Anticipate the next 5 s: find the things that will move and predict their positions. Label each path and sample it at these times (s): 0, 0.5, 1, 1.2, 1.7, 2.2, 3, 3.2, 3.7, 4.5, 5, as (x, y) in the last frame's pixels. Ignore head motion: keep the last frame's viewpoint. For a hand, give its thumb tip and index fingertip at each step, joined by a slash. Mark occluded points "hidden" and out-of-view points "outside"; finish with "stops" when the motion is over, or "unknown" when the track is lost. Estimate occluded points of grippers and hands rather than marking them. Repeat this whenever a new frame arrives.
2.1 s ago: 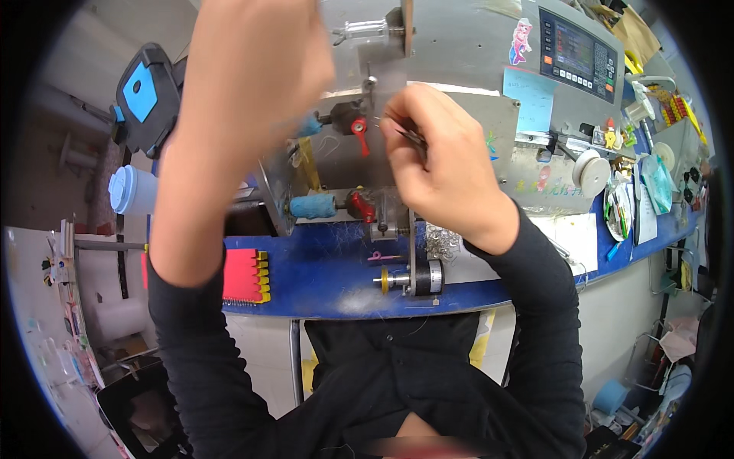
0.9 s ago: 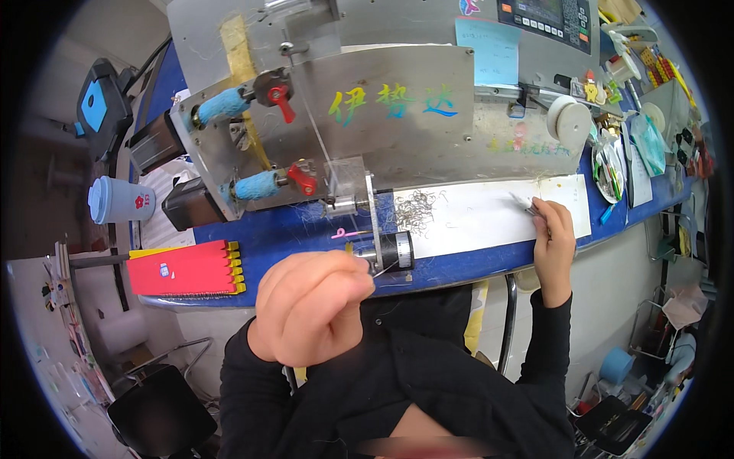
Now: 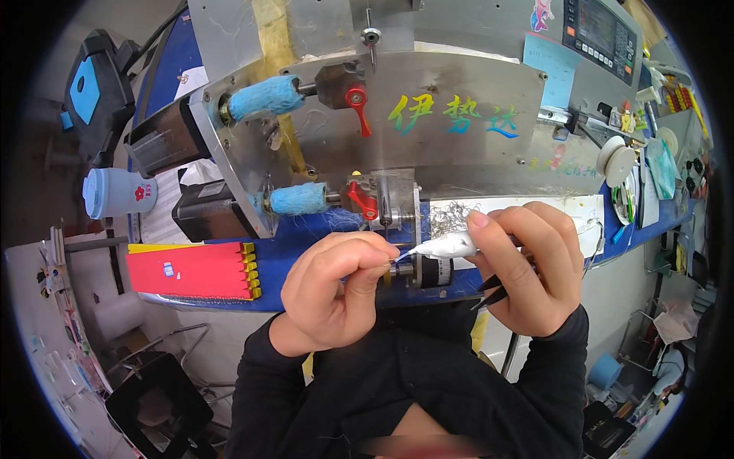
black thread snips: (495, 290) (503, 289) (567, 232) (576, 251) (442, 333) (419, 266) (433, 280) (441, 326) (562, 385) (446, 402) (467, 391)
white and silver pen-shaped tool: (464, 243) (468, 245) (555, 222) (560, 225) (567, 232) stops
small fishing hook with line: (397, 262) (401, 259) (429, 263) (437, 266) (404, 272) (385, 281) (389, 285) (403, 289) (411, 357) (421, 360) (425, 362)
left hand: (384, 258)/(376, 252) (387, 255)/(380, 248) (416, 260)/(409, 254) (425, 262)/(418, 256) (401, 276)/(397, 274) (379, 275)/(373, 276) (388, 280)/(379, 277) (404, 281)/(405, 280) (424, 355)/(400, 345) (429, 359)/(425, 356) (423, 358)/(419, 356)
right hand: (487, 246)/(476, 216) (493, 252)/(483, 218) (565, 223)/(566, 207) (557, 236)/(563, 215) (426, 280)/(426, 270) (431, 285)/(411, 255) (410, 290)/(408, 271) (416, 298)/(416, 279) (524, 420)/(519, 370) (422, 375)/(425, 368) (421, 371)/(456, 357)

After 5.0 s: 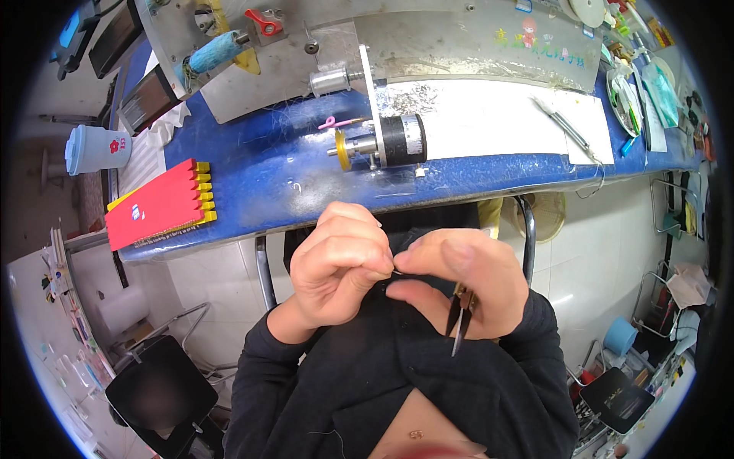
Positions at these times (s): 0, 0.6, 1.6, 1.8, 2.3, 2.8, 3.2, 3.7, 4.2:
black thread snips: (461, 310) (474, 141) (500, 127) (475, 129) (422, 34) outside outside outside outside
small metal fishing hook: hidden hidden hidden (422, 129) (313, 49) outside outside outside outside
left hand: (394, 268)/(387, 262) (315, 201)/(311, 198) (334, 154)/(327, 128) (389, 157)/(390, 114) (297, 65)/(277, 43) (266, 29)/outside outside outside outside
right hand: (395, 290)/(426, 233) (467, 139)/(458, 131) (468, 131)/(460, 109) (434, 127)/(419, 103) (342, 60)/(354, 57) outside/(332, 5) outside outside outside

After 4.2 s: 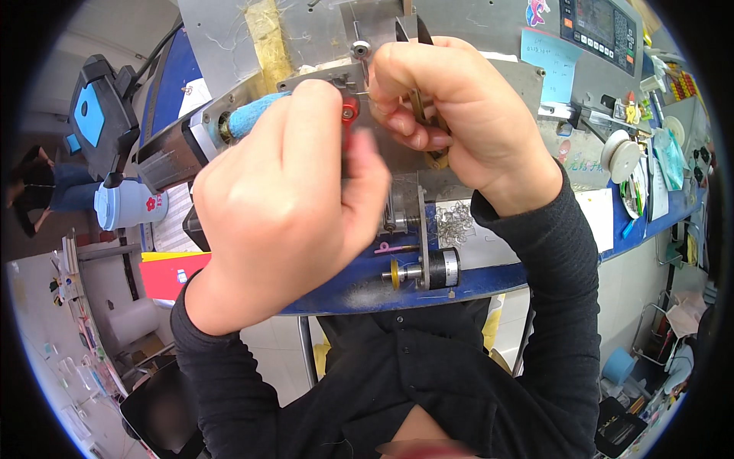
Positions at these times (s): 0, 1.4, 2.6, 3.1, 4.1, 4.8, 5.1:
black thread snips: (420, 101) (464, 105) (463, 322) (511, 257) (521, 261) (463, 243) (471, 182)
small metal fishing hook: hidden hidden hidden hidden (484, 256) (405, 262) (399, 242)
left hand: (342, 136)/(334, 114) (261, 124)/(264, 88) (306, 165)/(330, 145) (318, 157)/(333, 124) (453, 274)/(465, 262) (395, 270)/(388, 249) (363, 227)/(355, 201)
right hand: (370, 75)/(388, 113) (394, 89)/(385, 74) (434, 243)/(410, 228) (482, 216)/(480, 202) (493, 255)/(494, 242) (419, 268)/(424, 275) (435, 211)/(433, 225)

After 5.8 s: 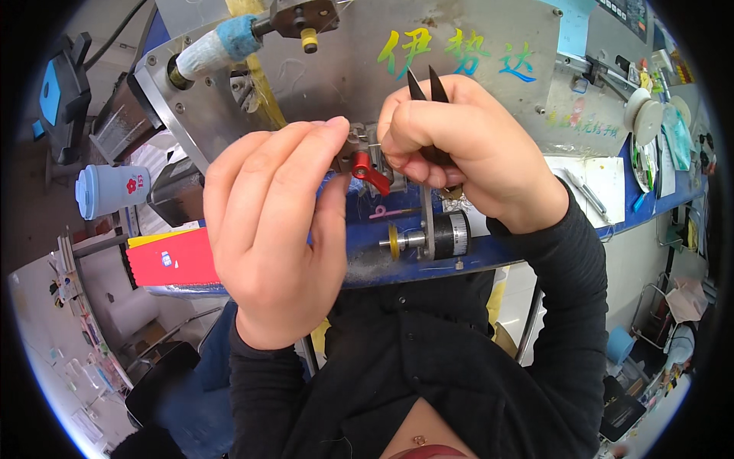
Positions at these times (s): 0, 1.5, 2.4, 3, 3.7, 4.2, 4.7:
black thread snips: (431, 109) (501, 159) (456, 232) (440, 276) (471, 291) (461, 305) (468, 173)
silver red-lever clamp on blue spindle: (358, 155) (345, 144) (357, 143) (351, 151) stops
left hand: (328, 178)/(334, 125) (413, 234)/(416, 239) (294, 170)/(292, 129) (376, 198)/(374, 190) (347, 206)/(356, 176) (301, 184)/(282, 167) (226, 72)/(221, 27)
right hand: (393, 130)/(404, 163) (434, 172)/(397, 140) (402, 153)/(390, 139) (425, 195)/(408, 182) (440, 234)/(424, 222) (432, 251)/(422, 242) (407, 214)/(424, 129)

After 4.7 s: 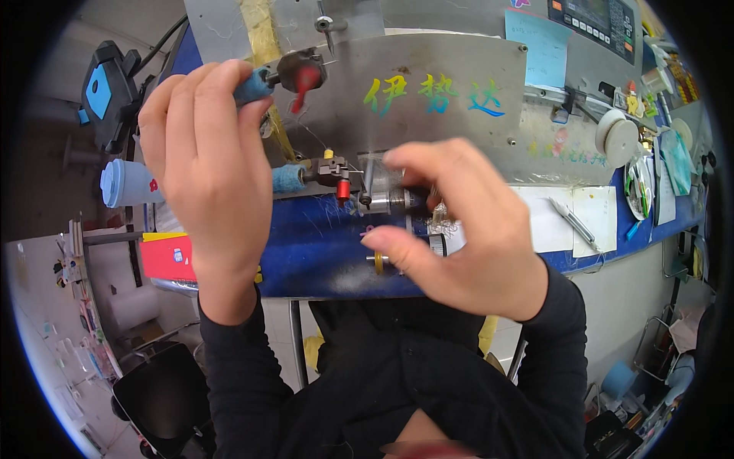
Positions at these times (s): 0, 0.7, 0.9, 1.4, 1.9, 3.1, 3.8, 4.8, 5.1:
black thread snips: (429, 195) (370, 87) (358, 84) (413, 126) (451, 198) (390, 167) (437, 305) (447, 320) (452, 315)
silver red-lever clamp on blue spindle: (333, 173) (333, 173) (333, 173) (333, 173) (337, 168) (330, 151) stops
left hand: (248, 103)/(245, 70) (283, 128)/(282, 125) (294, 158)/(285, 150) (325, 216)/(312, 196) (305, 184)/(283, 157) (287, 175)/(289, 170) (333, 220)/(326, 204) (378, 267)/(374, 258) (380, 272)/(379, 263)
right hand: (379, 228)/(391, 158) (378, 84)/(362, 93) (363, 76)/(351, 94) (415, 130)/(397, 123) (447, 215)/(439, 182) (403, 185)/(402, 153) (412, 300)/(412, 296) (419, 302)/(412, 310) (421, 304)/(418, 307)

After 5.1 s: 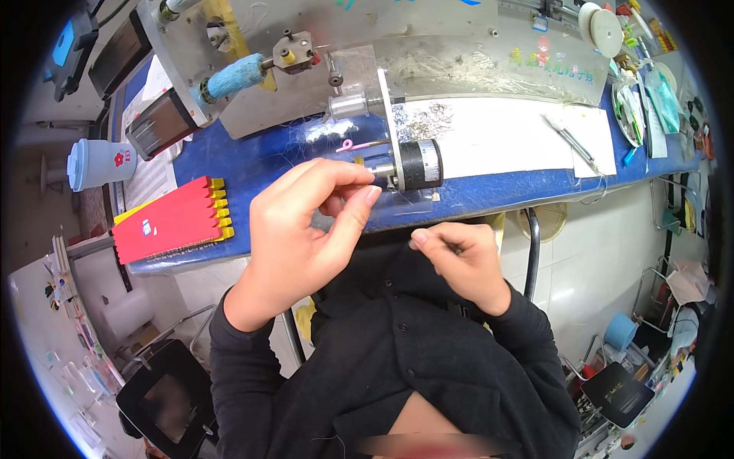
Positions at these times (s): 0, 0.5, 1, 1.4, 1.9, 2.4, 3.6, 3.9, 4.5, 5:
black thread snips: (454, 248) (446, 246) (472, 258) (510, 200) (456, 43) (368, 10) outside outside (652, 74) (438, 306)
left hand: (364, 192)/(362, 179) (364, 201)/(360, 188) (392, 225)/(398, 205) (374, 202)/(377, 197) (258, 21)/(250, 5) (265, 9)/(255, 1) (213, 5)/outside (213, 15)/outside (238, 24)/(226, 3) (479, 181)/(481, 168)
right hand: (417, 238)/(414, 244) (416, 230)/(406, 244) (423, 262)/(431, 296) (440, 206)/(435, 160) (357, 22)/outside (312, 15)/outside outside outside (620, 46)/(608, 36) (414, 269)/(408, 230)

